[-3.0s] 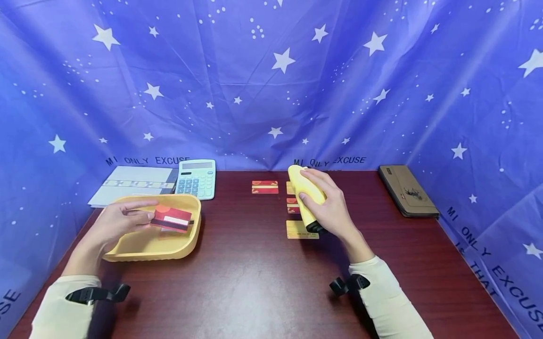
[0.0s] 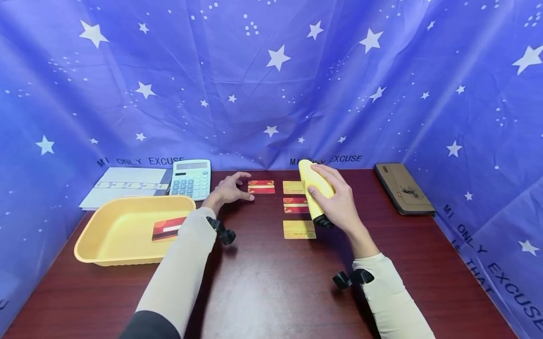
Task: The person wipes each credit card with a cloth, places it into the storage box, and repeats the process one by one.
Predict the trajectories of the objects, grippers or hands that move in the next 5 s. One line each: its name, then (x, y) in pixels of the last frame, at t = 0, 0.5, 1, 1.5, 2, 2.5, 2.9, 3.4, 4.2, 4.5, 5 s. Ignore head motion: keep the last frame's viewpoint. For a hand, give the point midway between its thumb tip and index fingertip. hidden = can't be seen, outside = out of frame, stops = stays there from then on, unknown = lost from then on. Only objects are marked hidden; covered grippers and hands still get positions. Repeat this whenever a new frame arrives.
yellow cleaning cloth: (315, 190) (313, 191) (313, 192) (312, 193) (312, 193) (312, 193) (313, 193) (308, 195) (300, 198) (297, 200) (292, 203)
red credit card: (261, 187) (261, 187) (261, 187) (260, 187) (261, 186) (263, 185) (269, 179) (262, 176) (258, 187) (261, 189) (262, 189)
left hand: (255, 186) (255, 185) (255, 187) (254, 187) (255, 186) (256, 185) (262, 177) (254, 172) (250, 186) (254, 189) (257, 189)
right hand: (314, 178) (312, 179) (311, 180) (311, 180) (311, 180) (311, 180) (311, 180) (306, 183) (299, 186) (295, 189) (290, 192)

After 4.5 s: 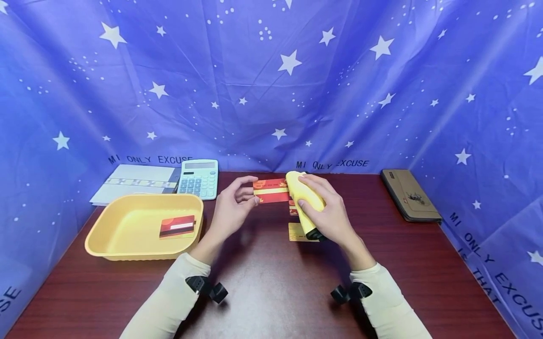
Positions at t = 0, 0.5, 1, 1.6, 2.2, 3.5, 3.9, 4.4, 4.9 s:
yellow cleaning cloth: (305, 202) (300, 205) (296, 206) (287, 211) (287, 210) (309, 199) stops
left hand: (262, 190) (266, 190) (269, 192) (273, 196) (272, 195) (263, 192) (259, 190) (256, 184) (253, 185)
right hand: (303, 192) (298, 194) (293, 196) (284, 203) (284, 203) (308, 187) stops

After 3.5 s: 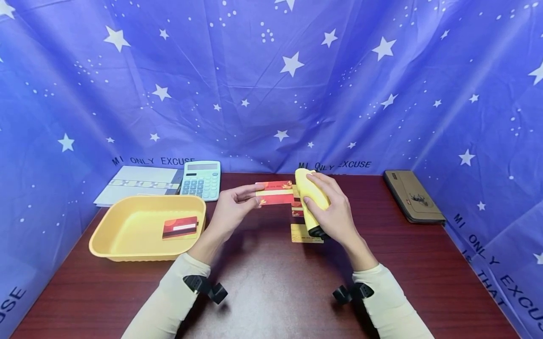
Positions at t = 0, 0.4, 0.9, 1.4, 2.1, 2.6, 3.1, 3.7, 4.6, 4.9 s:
yellow cleaning cloth: (311, 200) (310, 201) (310, 201) (309, 201) (309, 201) (308, 201) (301, 205) (294, 209) (286, 213) (292, 210)
red credit card: (274, 192) (274, 189) (270, 182) (268, 183) (269, 188) (271, 189) (273, 192) (272, 195) (273, 198) (274, 200)
left hand: (265, 193) (261, 191) (259, 185) (256, 186) (257, 183) (260, 187) (266, 189) (271, 192) stops
right hand: (310, 188) (310, 189) (308, 189) (308, 190) (308, 190) (306, 190) (299, 195) (291, 200) (282, 207) (289, 201)

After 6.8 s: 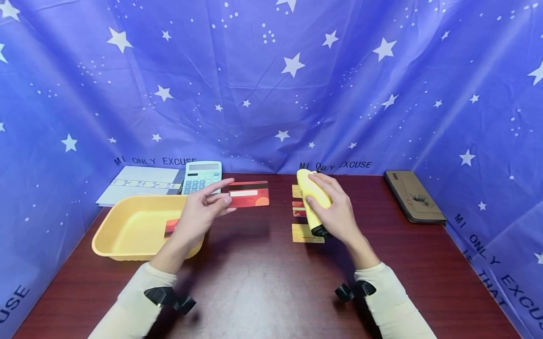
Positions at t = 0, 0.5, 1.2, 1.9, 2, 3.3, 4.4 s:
yellow cleaning cloth: (314, 200) (314, 200) (313, 200) (314, 201) (314, 201) (338, 191) (345, 189)
red credit card: (249, 194) (207, 197) (175, 207) (178, 221) (178, 221) (184, 229) (184, 229)
left hand: (235, 190) (192, 193) (162, 203) (165, 215) (165, 215) (261, 217) (300, 234)
right hand: (312, 188) (312, 188) (313, 189) (313, 189) (313, 189) (337, 178) (346, 175)

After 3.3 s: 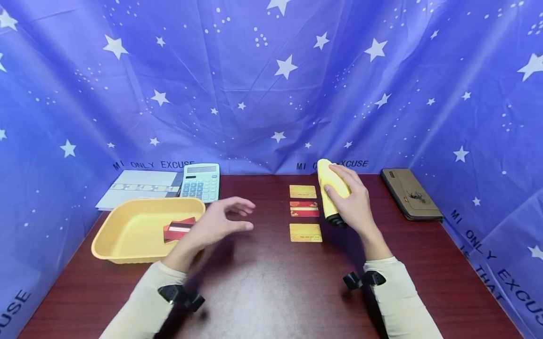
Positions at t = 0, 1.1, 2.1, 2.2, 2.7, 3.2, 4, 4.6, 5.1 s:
yellow cleaning cloth: (333, 190) (340, 188) (338, 189) (339, 189) (339, 190) (336, 190) (307, 198) (300, 203) (292, 208)
yellow credit card: (305, 233) (305, 233) (305, 234) (305, 233) (305, 232) (299, 213) (275, 188) (275, 189) (270, 192)
left hand: (258, 217) (297, 233) (298, 235) (298, 235) (298, 233) (290, 214) (267, 193) stops
right hand: (332, 177) (341, 174) (338, 175) (339, 175) (338, 176) (336, 176) (305, 188) (298, 192) (288, 200)

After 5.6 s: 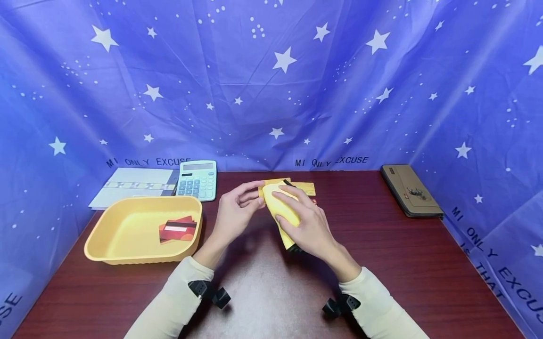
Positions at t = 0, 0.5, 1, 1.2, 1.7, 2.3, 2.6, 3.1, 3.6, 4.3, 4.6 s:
yellow cleaning cloth: (283, 212) (297, 203) (316, 194) (317, 194) (316, 194) (315, 195) (313, 195) (312, 196) (300, 201) (289, 209) (281, 212)
yellow credit card: (267, 188) (273, 193) (278, 195) (277, 196) (273, 190) (270, 191) stops
right hand: (278, 206) (295, 192) (314, 182) (315, 181) (314, 182) (313, 184) (311, 185) (309, 186) (298, 191) (285, 200) (277, 207)

